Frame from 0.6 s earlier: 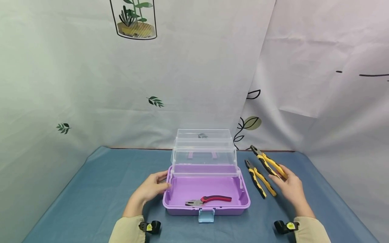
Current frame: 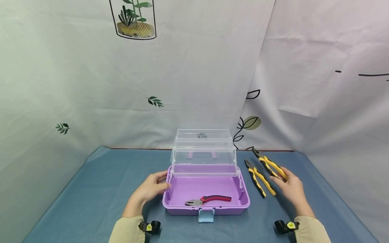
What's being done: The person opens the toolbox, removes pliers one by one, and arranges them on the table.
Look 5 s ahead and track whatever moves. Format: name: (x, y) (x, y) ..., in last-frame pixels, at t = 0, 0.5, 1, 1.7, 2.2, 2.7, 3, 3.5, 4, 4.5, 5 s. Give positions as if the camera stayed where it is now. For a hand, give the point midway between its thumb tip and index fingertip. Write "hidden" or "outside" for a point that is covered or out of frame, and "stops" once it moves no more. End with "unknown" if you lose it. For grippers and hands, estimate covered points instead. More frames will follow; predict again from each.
yellow and black pliers: (268, 164) (268, 167) (268, 169) (268, 172) (267, 172) stops
right hand: (277, 174) (277, 175) (277, 178) (277, 180) (276, 182) (278, 183) (278, 184) (276, 184) (275, 184) stops

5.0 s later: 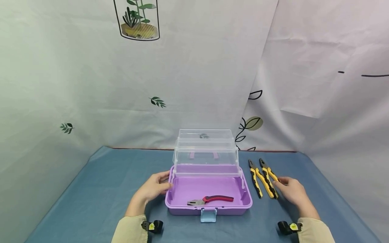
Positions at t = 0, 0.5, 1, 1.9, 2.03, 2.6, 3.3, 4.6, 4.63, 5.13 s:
right hand: (275, 182) (273, 179) (265, 178) (250, 180) (248, 181) (243, 183) (235, 185) (220, 192) (220, 192) (217, 196)

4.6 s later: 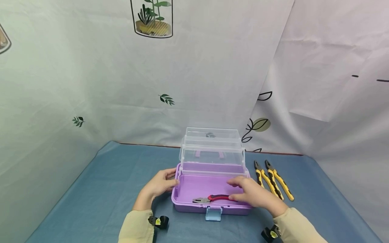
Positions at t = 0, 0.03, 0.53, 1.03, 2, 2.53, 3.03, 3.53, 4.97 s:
red and black pliers: (213, 199) (213, 199) (213, 199) (213, 199) (214, 198) (214, 197) (214, 196) (214, 192) (219, 189)
right hand: (226, 191) (226, 192) (223, 195) (221, 198) (220, 202) (220, 201) (221, 201) (221, 196) (226, 194)

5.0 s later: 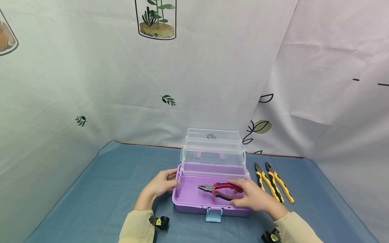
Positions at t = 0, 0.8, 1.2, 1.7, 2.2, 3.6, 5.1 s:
red and black pliers: (219, 190) (222, 187) (223, 187) (226, 185) (229, 182) (239, 177) (251, 176)
right hand: (226, 195) (229, 194) (231, 194) (233, 193) (235, 191) (245, 186) (256, 185)

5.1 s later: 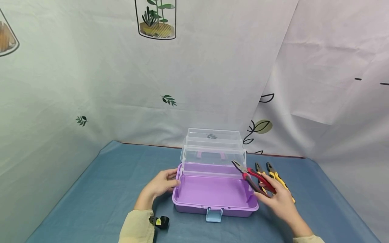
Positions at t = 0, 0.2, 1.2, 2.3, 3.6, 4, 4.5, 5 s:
red and black pliers: (251, 176) (252, 176) (259, 175) (267, 176) (275, 176) (279, 176) (283, 175) (287, 174)
right hand: (257, 186) (258, 186) (265, 184) (273, 186) (282, 187) (285, 187) (290, 185) (294, 185)

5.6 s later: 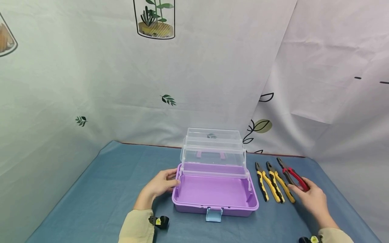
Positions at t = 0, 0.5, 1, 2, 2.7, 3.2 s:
right hand: (297, 183) (296, 183) (297, 186) (297, 189) stops

